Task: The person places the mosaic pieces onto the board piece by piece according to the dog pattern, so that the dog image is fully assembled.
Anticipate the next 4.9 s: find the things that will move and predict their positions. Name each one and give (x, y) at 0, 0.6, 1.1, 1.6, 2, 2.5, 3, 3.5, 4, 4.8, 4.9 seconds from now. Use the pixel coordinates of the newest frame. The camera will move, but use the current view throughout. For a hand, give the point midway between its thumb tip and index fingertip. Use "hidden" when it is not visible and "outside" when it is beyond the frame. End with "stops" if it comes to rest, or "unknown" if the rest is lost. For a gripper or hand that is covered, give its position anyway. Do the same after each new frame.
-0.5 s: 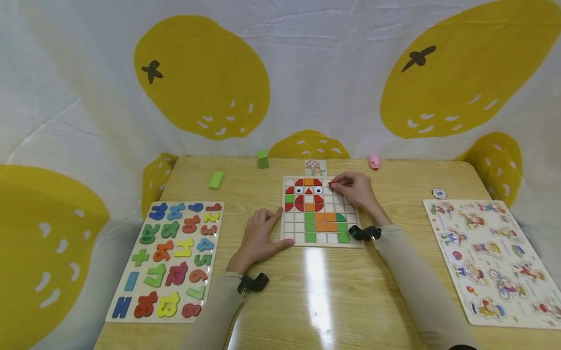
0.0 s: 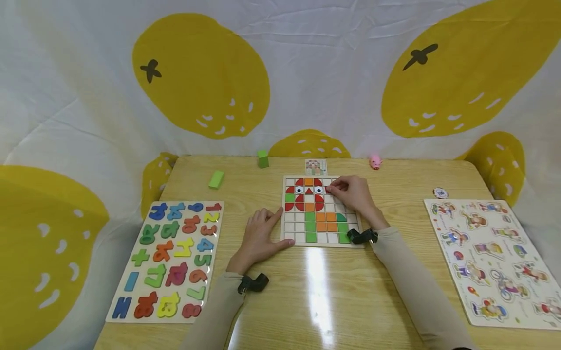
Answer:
green square mosaic piece: (381, 223) (381, 223) (383, 225) (368, 201) (335, 195) (328, 198) stops
red quarter-circle mosaic piece: (373, 232) (373, 232) (373, 232) (373, 232) (373, 232) (373, 232) (373, 232) (375, 228) (378, 224) (339, 200) (334, 203)
right hand: (330, 189) (344, 190) (382, 225) (369, 202) (336, 196) (330, 198) (365, 215) (374, 230) (380, 227) (341, 203) (336, 204)

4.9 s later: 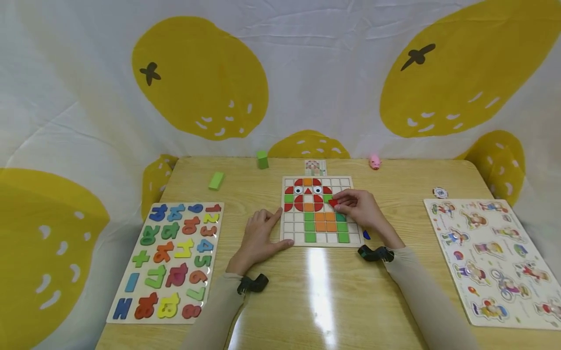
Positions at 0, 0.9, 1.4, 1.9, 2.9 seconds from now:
small blue mosaic piece: (366, 235) (366, 235) (366, 235) (366, 232) (351, 219)
right hand: (335, 204) (330, 206) (360, 219) (369, 234) (352, 217)

